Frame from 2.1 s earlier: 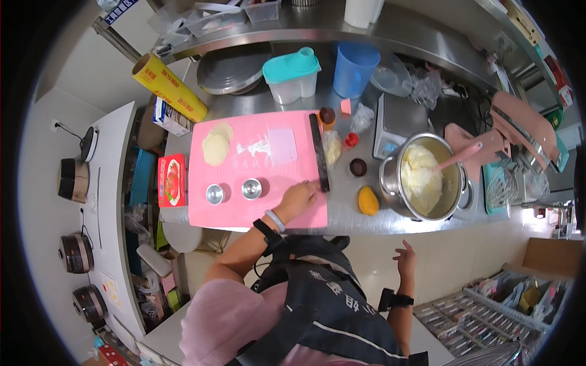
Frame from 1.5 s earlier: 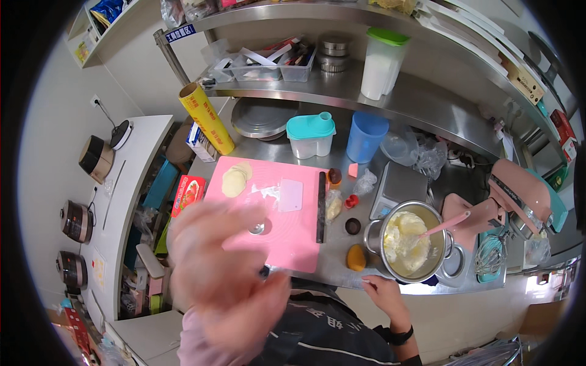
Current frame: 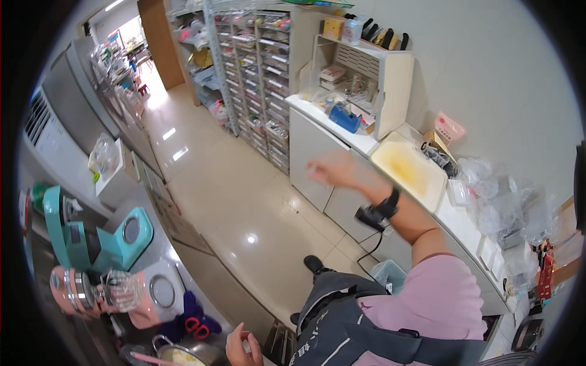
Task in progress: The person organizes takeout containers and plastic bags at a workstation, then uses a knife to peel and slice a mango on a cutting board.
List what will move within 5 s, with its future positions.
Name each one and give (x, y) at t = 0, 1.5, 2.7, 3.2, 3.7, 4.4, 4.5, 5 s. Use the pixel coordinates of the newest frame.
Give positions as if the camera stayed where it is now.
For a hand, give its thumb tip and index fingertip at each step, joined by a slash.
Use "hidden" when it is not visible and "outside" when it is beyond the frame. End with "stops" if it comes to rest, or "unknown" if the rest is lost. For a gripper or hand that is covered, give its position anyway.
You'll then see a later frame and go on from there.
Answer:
mango: hidden outside (408, 176) (407, 176) (406, 177) stops
wooden-handled knife: hidden (377, 59) (416, 194) (421, 199) (413, 191) (411, 194) (413, 188) (410, 194)
left hand: (250, 337)/(242, 326) (255, 361)/(240, 365) (405, 187)/(406, 170) (402, 185)/(406, 170) (399, 184)/(405, 171) stops
right hand: (313, 176)/(311, 167) (380, 64)/(373, 64) (418, 204)/(413, 204) (419, 203)/(414, 204) (410, 196)/(406, 198) (411, 199)/(410, 202) stops

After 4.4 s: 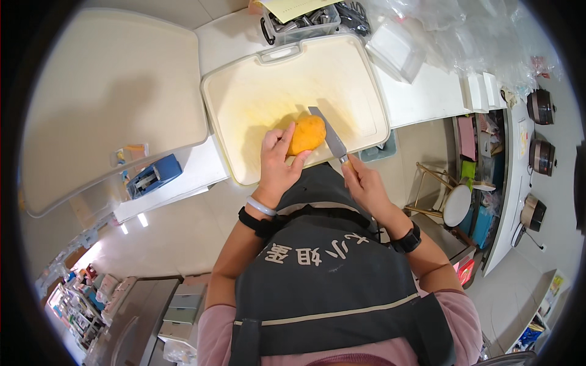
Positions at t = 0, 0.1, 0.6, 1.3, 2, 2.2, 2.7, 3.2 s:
mango: (307, 135) (306, 132) (306, 136) (307, 132) (304, 131) (302, 131) (331, 100) (331, 100)
wooden-handled knife: (335, 145) (327, 128) (335, 155) (327, 159) (312, 162) (288, 173) (310, 158) (320, 131)
mango slice: hidden hidden hidden hidden hidden hidden (279, 110) (280, 122)
left hand: (307, 151)/(294, 124) (306, 151)/(294, 123) (301, 154)/(291, 132) (304, 151)/(293, 135) (298, 147)/(288, 133) (287, 137)/(275, 125) (285, 122)/(280, 101) (273, 134)/(261, 112)
right hand: (343, 163)/(344, 157) (339, 158)/(340, 153) (343, 175)/(345, 172) (334, 179)/(336, 174) (319, 180)/(322, 173) (293, 185)/(297, 178) (330, 174)/(332, 159) (339, 157)/(339, 138)

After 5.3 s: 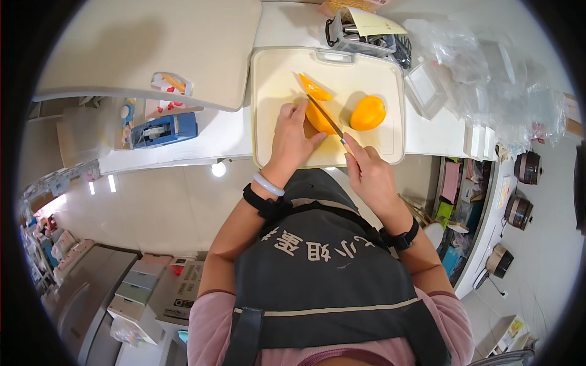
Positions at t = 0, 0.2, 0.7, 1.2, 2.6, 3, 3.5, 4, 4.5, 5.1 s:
wooden-handled knife: (335, 128) (331, 127) (369, 169) (360, 158) (335, 170) (324, 178) (323, 181) (341, 169) (352, 163) (345, 154)
mango slice: hidden hidden (336, 111) (336, 111) (336, 111) (336, 111) (336, 111) (336, 111) (318, 119) (316, 140)
mango slice: (319, 117) (318, 117) (315, 118) (322, 139) (322, 143) (319, 144) (321, 143) (349, 136) stops
left hand: (321, 134)/(305, 102) (319, 134)/(304, 102) (316, 131)/(301, 100) (314, 149)/(315, 135) (298, 155)/(295, 148) (297, 158)/(295, 157) (300, 158)/(298, 156) (309, 110)/(313, 99) (300, 125)/(298, 114) (303, 150)/(298, 141)
right hand: (350, 158)/(348, 137) (345, 157)/(342, 136) (385, 200)/(384, 180) (370, 185)/(370, 179) (344, 189)/(339, 193) (335, 197)/(329, 197) (338, 187)/(321, 197) (352, 189)/(346, 190) (363, 186)/(368, 177) (354, 180)/(354, 177)

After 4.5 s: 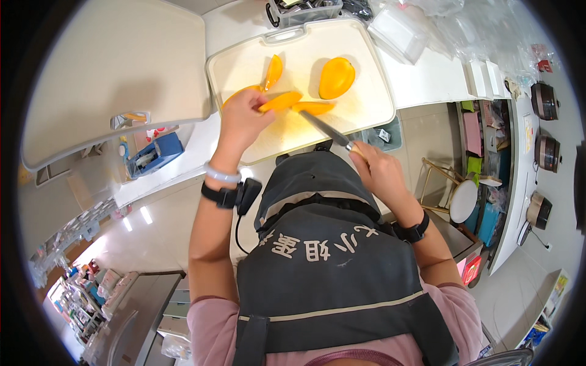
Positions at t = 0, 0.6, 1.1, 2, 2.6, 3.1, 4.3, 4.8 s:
wooden-handled knife: (335, 135) (329, 128) (316, 149) (300, 154) (325, 131) (323, 133) (321, 127) (317, 140)
mango slice: (274, 71) (274, 71) (274, 71) (274, 71) (274, 71) (276, 66) (285, 122) (286, 121)
mango slice: (280, 102) (287, 122) (286, 125) (290, 122) (295, 84) stops
left hand: (270, 113)/(264, 104) (282, 137)/(275, 129) (284, 136)/(276, 129) (276, 141)/(274, 140) (236, 105)/(228, 100) (278, 81)/(268, 70) (280, 136)/(275, 129) (280, 135)/(275, 128)
right hand: (354, 156)/(358, 145) (345, 152)/(347, 149) (331, 165)/(328, 167) (318, 155)/(304, 170) (341, 151)/(337, 156) (343, 158)/(347, 142) (337, 152)/(338, 143) (332, 160)/(327, 163)

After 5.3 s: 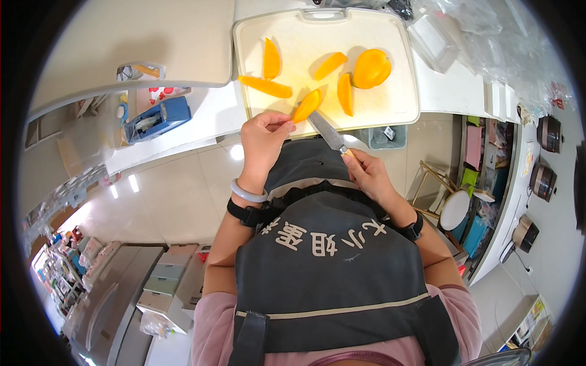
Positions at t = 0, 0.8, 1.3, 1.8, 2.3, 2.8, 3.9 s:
wooden-handled knife: (333, 139) (331, 135) (376, 130) (379, 130) (380, 119) (380, 99) (368, 127)
mango slice: (307, 105) (318, 95) (305, 101) (302, 94) hidden hidden hidden
mango slice: (330, 65) (330, 65) (331, 62) (326, 67) (328, 62) (335, 76) (337, 88)
left hand: (291, 123)/(288, 119) (303, 118)/(299, 115) (327, 72)/(325, 60) (288, 99)/(287, 89) (331, 68)/(327, 55) (339, 90)/(337, 69) (344, 105)/(334, 83)
right hand: (346, 158)/(340, 157) (352, 142)/(334, 153) (391, 158)/(389, 150) (389, 158)/(392, 150) (391, 147)/(397, 136) (389, 126)/(395, 114) (376, 158)/(383, 137)

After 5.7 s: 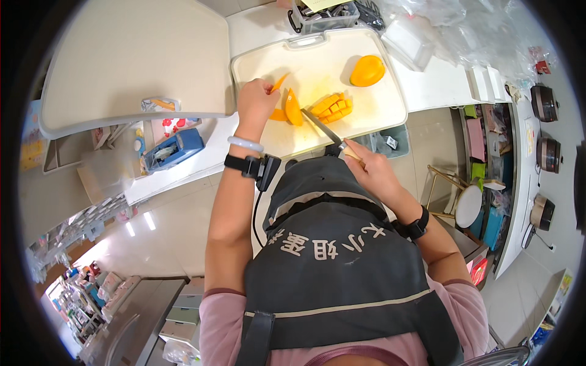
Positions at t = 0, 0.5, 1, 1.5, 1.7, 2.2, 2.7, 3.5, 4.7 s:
wooden-handled knife: (331, 135) (328, 125) (312, 132) (367, 131) (441, 157) (460, 168) (388, 78) hidden hidden
purple cloth: hidden hidden hidden hidden hidden hidden hidden (345, 345) (381, 346)
strip of mango peel: (278, 83) (286, 100) (282, 100) (277, 92) (371, 118) hidden hidden hidden hidden
strip of mango peel: (278, 115) (279, 114) (298, 112) (316, 110) (430, 142) hidden hidden hidden hidden
left hand: (276, 91)/(268, 87) (267, 116)/(253, 100) (280, 106)/(268, 95) (271, 103)/(267, 91) (361, 127)/(360, 112) (417, 147)/(413, 135) (370, 118)/(372, 108) (456, 202)/(462, 199) (398, 350)/(387, 349)
right hand: (349, 160)/(349, 141) (339, 149)/(340, 134) (324, 154)/(327, 139) (379, 161)/(373, 146) (441, 179)/(437, 168) (461, 189)/(460, 178) (391, 108)/(396, 91) (402, 280)/(405, 279) (392, 342)/(386, 348)

